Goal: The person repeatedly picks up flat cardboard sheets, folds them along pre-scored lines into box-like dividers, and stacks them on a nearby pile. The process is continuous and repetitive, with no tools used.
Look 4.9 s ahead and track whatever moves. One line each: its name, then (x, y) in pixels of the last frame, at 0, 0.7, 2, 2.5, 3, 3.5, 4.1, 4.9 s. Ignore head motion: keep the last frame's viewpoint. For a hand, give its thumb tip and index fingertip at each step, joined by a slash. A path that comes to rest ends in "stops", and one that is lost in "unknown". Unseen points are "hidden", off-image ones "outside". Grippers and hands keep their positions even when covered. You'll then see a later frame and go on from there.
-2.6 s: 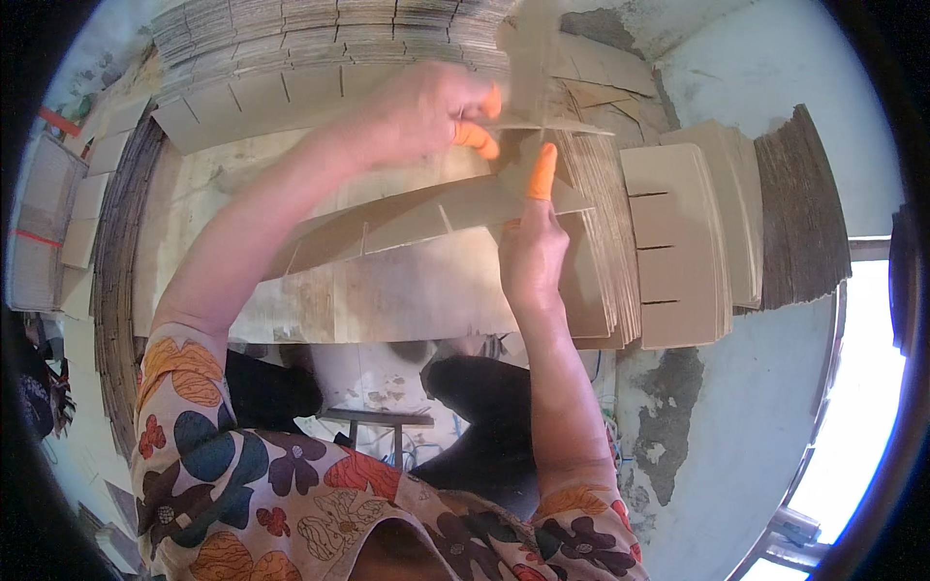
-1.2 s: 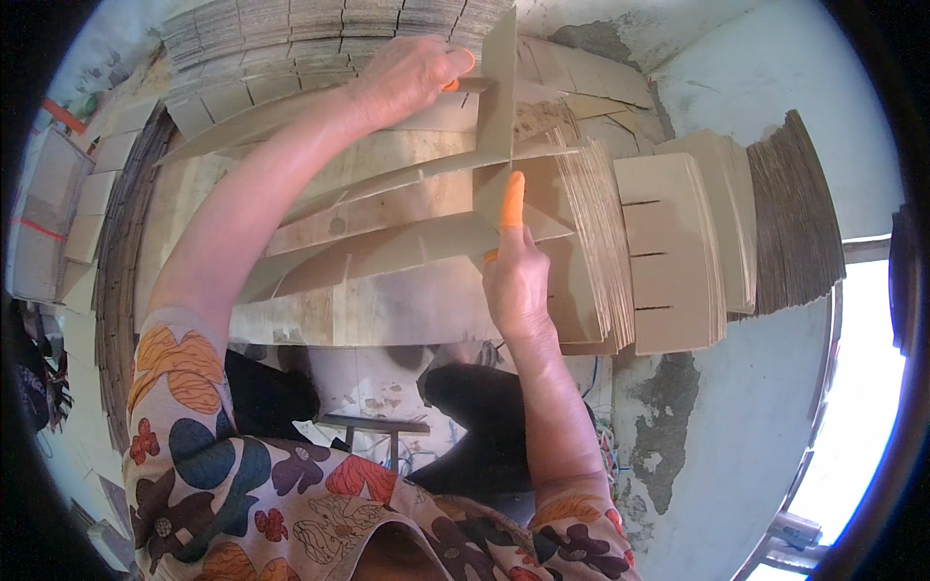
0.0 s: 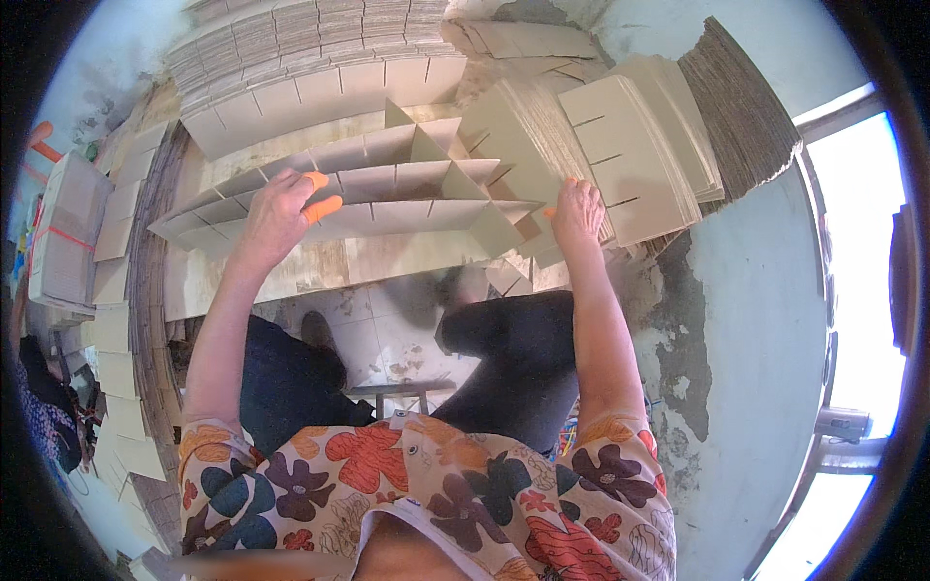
long slotted cardboard strip: (363, 221) (363, 221) (363, 221) (363, 221) (363, 221) (363, 221) (363, 221) (331, 246)
long slotted cardboard strip: (356, 183) (340, 190) (320, 205) (317, 205) (302, 211) stops
short slotted cardboard sheet: (516, 153) (576, 102) (417, 151) (409, 169) (409, 193) stops
short slotted cardboard sheet: hidden hidden hidden hidden (510, 159) (522, 154) (550, 79) (358, 170)
left hand: (332, 204)/(321, 184) (348, 228)/(338, 216) (330, 194)/(324, 183) (331, 191)/(327, 181) (336, 189)/(322, 170) (314, 222)/(301, 203) (331, 240)/(314, 220) (345, 239)/(334, 233)
right hand: (552, 208)/(570, 191) (598, 167)/(607, 172) (479, 205)/(477, 152) (467, 206)/(450, 169) (475, 201)/(477, 173) (551, 196)/(566, 179) (571, 134)/(586, 120) (399, 185)/(397, 161)

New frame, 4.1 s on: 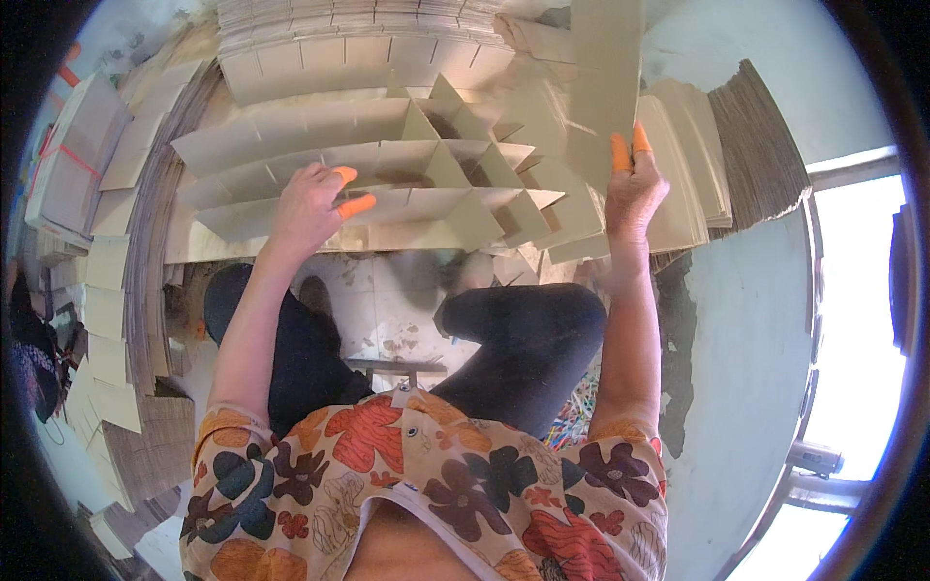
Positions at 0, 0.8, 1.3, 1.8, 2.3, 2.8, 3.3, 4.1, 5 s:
long slotted cardboard strip: (378, 206) (354, 206) (356, 208) (370, 207) (370, 207) (340, 215) (335, 214) (377, 221) (377, 221)
short slotted cardboard sheet: (603, 87) (411, 134) (386, 162) (394, 167) stops
short slotted cardboard sheet: hidden hidden (540, 155) (552, 156) (521, 96) (344, 131) (338, 130) (338, 178) (338, 178)
short slotted cardboard sheet: hidden hidden hidden hidden hidden hidden (529, 150) (529, 150) (465, 87)
left hand: (365, 199)/(350, 177) (375, 202)/(366, 194) (373, 199)/(368, 189) (350, 203)/(340, 181) (324, 210)/(316, 190) (327, 207)/(320, 200) (327, 204)/(320, 196) (321, 214)/(311, 186) (265, 213)/(254, 198)
right hand: (613, 141)/(627, 130) (447, 155)/(448, 133) (429, 184)/(430, 170) (579, 203)/(596, 188) (560, 148)/(589, 110) (392, 165)/(395, 121) (378, 168)/(396, 162) (537, 166)/(535, 140) (511, 145)/(539, 98)

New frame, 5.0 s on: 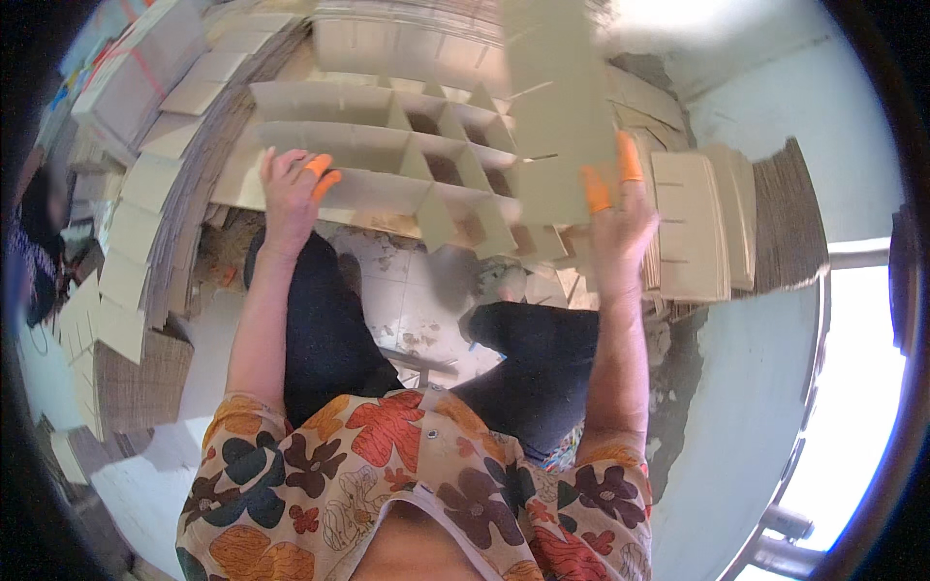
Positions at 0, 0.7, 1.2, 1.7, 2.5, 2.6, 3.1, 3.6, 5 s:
long slotted cardboard strip: (407, 196) (373, 190) (373, 192) (423, 210) (448, 212) (448, 212) (448, 212) (412, 210) (418, 171)
long slotted cardboard strip: (404, 150) (404, 150) (404, 150) (404, 150) (404, 150) (404, 150) (404, 150) (404, 150) (422, 157)
long slotted cardboard strip: (400, 110) (400, 110) (400, 110) (400, 110) (400, 110) (400, 110) (400, 110) (400, 110) (411, 150)
short slotted cardboard sheet: (559, 109) (381, 121) (362, 129) (354, 155) (357, 163) (357, 163) (357, 163) hidden hidden
short slotted cardboard sheet: hidden hidden (597, 189) (597, 189) (613, 194) (636, 162) (393, 104) (299, 133) hidden
left hand: (331, 178)/(326, 160) (330, 173)/(330, 164) (333, 173)/(333, 163) (330, 178)/(333, 167) (298, 181)/(282, 156) (296, 181)/(281, 158) (290, 178)/(282, 164) (292, 182)/(288, 169) (331, 153)/(351, 95)
right hand: (590, 169)/(622, 135) (416, 153)/(431, 103) (388, 169)/(398, 161) (385, 210)/(382, 198) (625, 235)/(646, 231) (640, 229)/(660, 230) (435, 157)/(463, 102) (329, 162)/(332, 138) (429, 194)/(456, 159)

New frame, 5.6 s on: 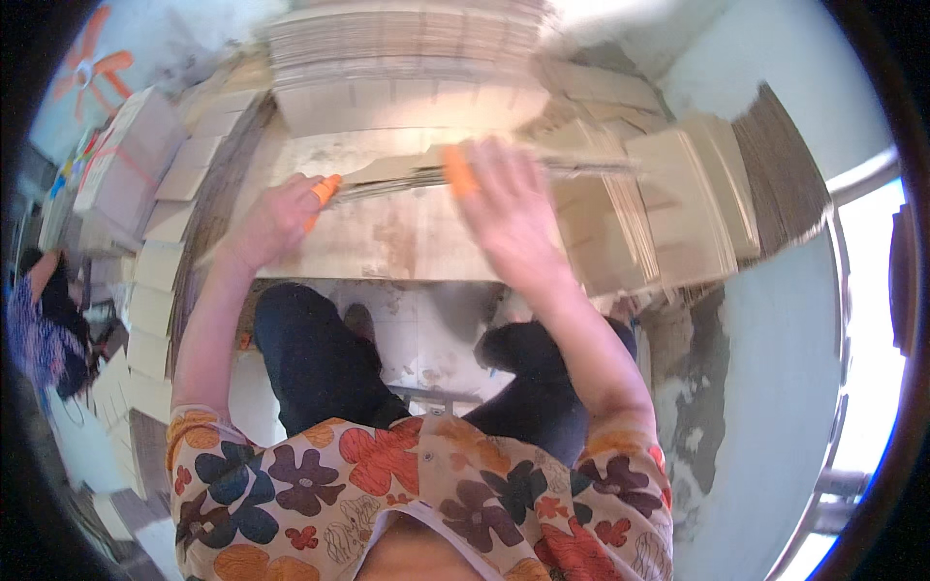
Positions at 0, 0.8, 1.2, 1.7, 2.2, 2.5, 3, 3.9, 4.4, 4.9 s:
long slotted cardboard strip: (407, 174) (166, 253) (169, 210) hidden hidden hidden hidden hidden hidden hidden
short slotted cardboard sheet: (589, 218) (592, 209) (593, 196) (594, 121) (579, 90) (590, 112) (575, 121) (551, 110) (601, 127) (595, 157)
long slotted cardboard strip: (407, 105) (407, 105) (407, 105) (407, 105) (420, 107) (422, 100) (437, 142) (462, 186) (489, 184) (476, 244)
long slotted cardboard strip: hidden hidden hidden hidden hidden hidden (433, 96) (406, 143) (446, 130) (438, 145)
left hand: (313, 210)/(329, 188) (179, 262)/(176, 244) (191, 244)/(174, 233) (371, 144)/(357, 129) (484, 99)/(486, 81) (480, 88)/(482, 84) (495, 130)/(501, 127) (482, 160)/(483, 129) (516, 136)/(519, 117) (503, 178)/(506, 130)
right hand: (488, 202)/(464, 165) (621, 238)/(631, 220) (620, 224)/(633, 218) (619, 157)/(632, 157) (592, 136)/(611, 121) (602, 141)/(622, 124) (587, 142)/(603, 122) (558, 180)/(563, 164) (598, 185)/(616, 152) (583, 244)/(604, 211)

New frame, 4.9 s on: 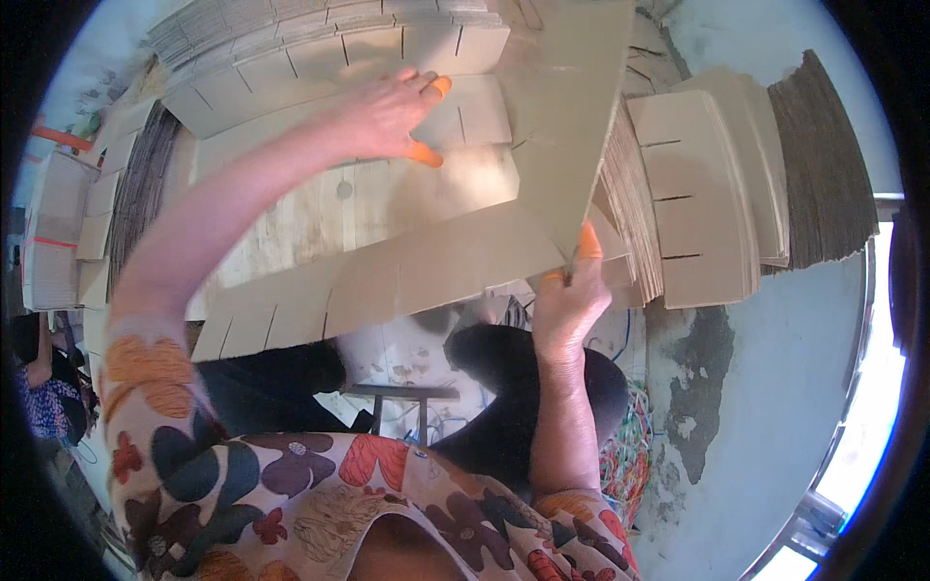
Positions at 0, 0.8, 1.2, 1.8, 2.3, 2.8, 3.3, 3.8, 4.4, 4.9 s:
short slotted cardboard sheet: (571, 123) (555, 125) (550, 119) (545, 120) (541, 109) (526, 104) (513, 113) (494, 121) (491, 109) (493, 109)
long slotted cardboard strip: (400, 276) (428, 272) (422, 267) (422, 266) (405, 264) (397, 264) (395, 263) (390, 263) (407, 254) (396, 259)
long slotted cardboard strip: (341, 134) (333, 87) (336, 100) (329, 76) (337, 128) (351, 142) (350, 155) (378, 189) (397, 184) (385, 189)
long slotted cardboard strip: hidden hidden hidden hidden (325, 71) (325, 71) (325, 71) (325, 71) (327, 72) (337, 97)
left hand: (438, 164)/(440, 91) (392, 71)/(391, 56) (397, 62)/(393, 42) (395, 47)/(404, 31) (411, 110)/(414, 106) (406, 119)/(404, 121) (412, 128)/(410, 129) (434, 153)/(414, 130) (393, 42)/(399, 28) (408, 71)/(408, 61)
right hand: (553, 259)/(584, 214) (542, 274)/(567, 214) (536, 269)/(561, 211) (533, 258)/(572, 200) (531, 249)/(577, 180) (529, 249)/(570, 176) (522, 250)/(559, 173) (518, 259)/(531, 181) (506, 261)/(527, 186) (508, 260)/(523, 187)

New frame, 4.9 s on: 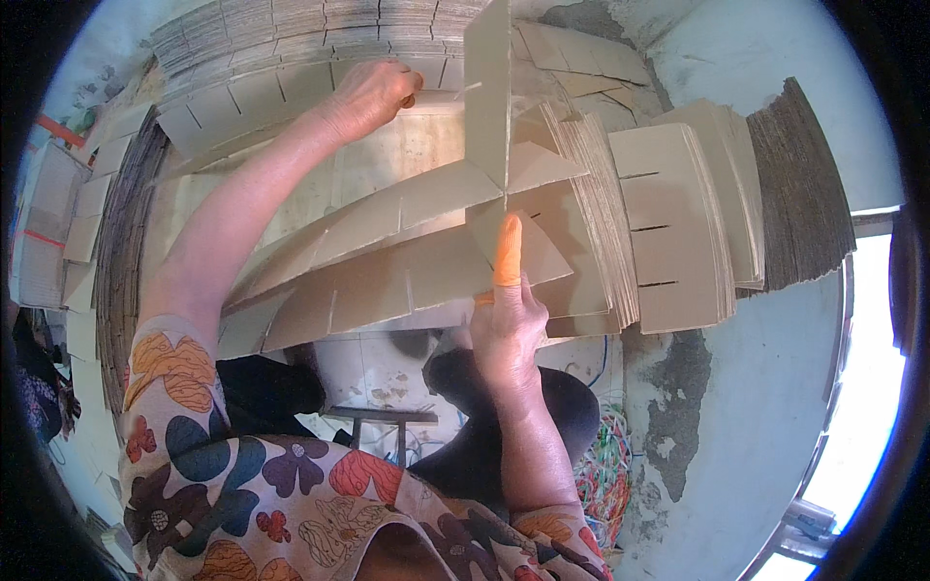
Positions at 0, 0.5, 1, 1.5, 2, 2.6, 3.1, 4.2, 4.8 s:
short slotted cardboard sheet: (488, 145) (476, 164) (447, 206) (472, 240) (472, 240) (472, 240) (472, 240) (472, 240) hidden
long slotted cardboard strip: (385, 283) (377, 295) (353, 297) (350, 285) (350, 285) (330, 296) (328, 310) (334, 322) (313, 324)
long slotted cardboard strip: (378, 215) (370, 227) (346, 242) (318, 238) stops
long slotted cardboard strip: (334, 119) (333, 138) (317, 189) (304, 175) stops
short slotted cardboard sheet: hidden hidden (551, 224) (556, 208) (592, 148) (446, 231) (426, 240) (411, 274) hidden
short slotted cardboard sheet: hidden hidden hidden hidden hidden hidden (541, 223) (571, 181) (368, 236)
left hand: (406, 99)/(407, 89) (412, 122)/(406, 110) (389, 180)/(378, 163) (249, 223)/(235, 180) (299, 313)/(285, 278) (344, 299)/(327, 291) (362, 306)/(346, 290) (328, 312)/(310, 289) (340, 312)/(328, 301)
right hand: (493, 289)/(512, 220) (490, 297)/(505, 221) (501, 297)/(493, 243) (591, 267)/(611, 247) (602, 248)/(623, 240) (530, 301)/(542, 227) (496, 289)/(497, 227) (613, 248)/(633, 241) (461, 315)/(474, 284)

